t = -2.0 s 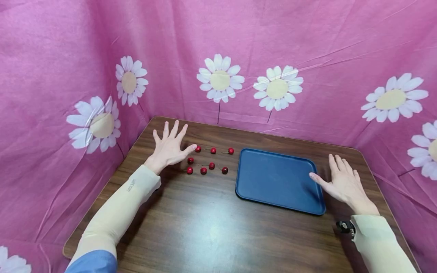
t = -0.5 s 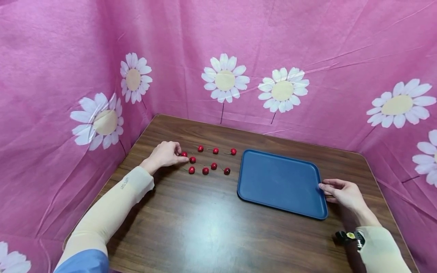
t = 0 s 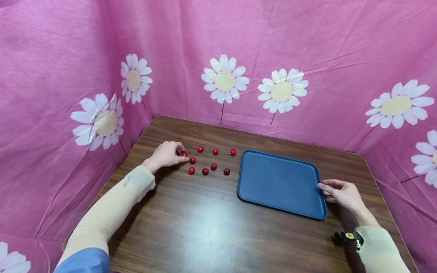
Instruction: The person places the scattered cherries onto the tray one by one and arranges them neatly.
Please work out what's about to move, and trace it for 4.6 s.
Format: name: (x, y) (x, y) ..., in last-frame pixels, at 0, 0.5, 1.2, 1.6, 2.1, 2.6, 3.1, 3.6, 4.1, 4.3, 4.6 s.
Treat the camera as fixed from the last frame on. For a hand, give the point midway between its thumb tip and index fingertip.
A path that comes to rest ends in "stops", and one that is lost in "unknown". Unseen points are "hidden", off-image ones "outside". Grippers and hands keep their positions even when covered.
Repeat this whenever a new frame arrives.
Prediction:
red cherry: (184, 155) (185, 152) (208, 147) (225, 146) (251, 147) (276, 153) (293, 161) (304, 169) stops
left hand: (188, 156) (190, 154) (212, 150) (231, 149) (257, 150) (284, 156) (301, 165) (312, 173) stops

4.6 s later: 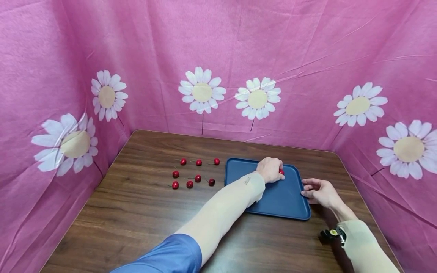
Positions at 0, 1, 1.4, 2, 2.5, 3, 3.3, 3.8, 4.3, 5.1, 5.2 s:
red cherry: (175, 174) (175, 174) (175, 174) (175, 174) (175, 174) (177, 174) (177, 174) (178, 173) (186, 165) (223, 161) (230, 161)
left hand: (290, 176) (265, 174) (238, 178) (199, 162) (177, 167) (179, 174) (178, 175) (178, 175) (185, 168) (224, 162) (231, 162)

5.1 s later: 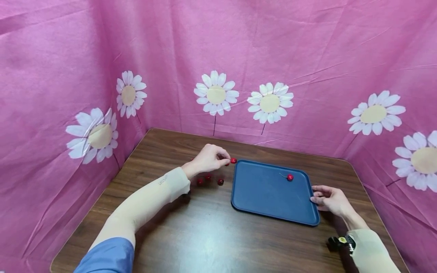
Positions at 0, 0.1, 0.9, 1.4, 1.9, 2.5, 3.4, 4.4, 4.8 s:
red cherry: (234, 161) (240, 161) (278, 175) (291, 183) (291, 192) stops
left hand: (234, 162) (241, 163) (281, 176) (294, 184) (293, 193) (292, 195) (290, 189) (238, 170) (209, 160)

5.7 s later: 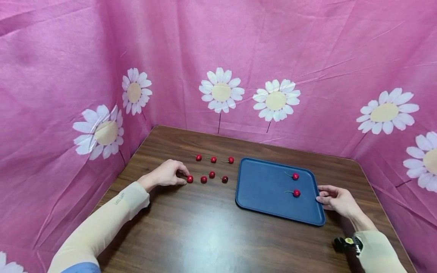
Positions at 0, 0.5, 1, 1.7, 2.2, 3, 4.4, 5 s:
red cherry: (190, 179) (190, 179) (192, 176) (212, 177) (239, 180) (296, 200) (297, 208) (297, 208)
left hand: (191, 182) (191, 181) (191, 178) (211, 180) (239, 182) (297, 203) (300, 213) (271, 184)

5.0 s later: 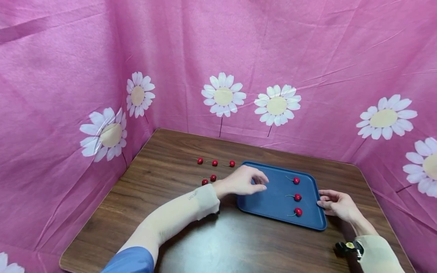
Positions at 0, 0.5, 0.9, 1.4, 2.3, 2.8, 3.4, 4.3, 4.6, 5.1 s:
red cherry: (200, 161) (200, 161) (200, 161) (200, 161) (201, 161) (203, 157) (221, 152) (258, 160) (267, 164) (279, 172)
left hand: (272, 187) (232, 165) (206, 157) (201, 160) (202, 162) (204, 157) (223, 152) (260, 160) (270, 164) (283, 172)

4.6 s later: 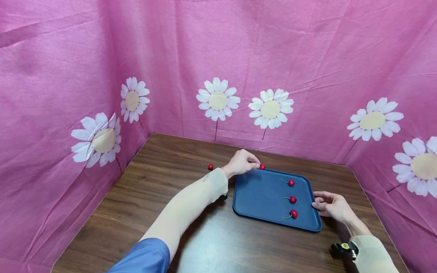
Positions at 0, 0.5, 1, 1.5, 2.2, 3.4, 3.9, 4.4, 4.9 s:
red cherry: (262, 167) (274, 174) (274, 179) stops
left hand: (265, 167) (278, 174) (278, 179) (276, 180) (277, 180) (273, 174) (247, 165) (222, 159) (212, 165)

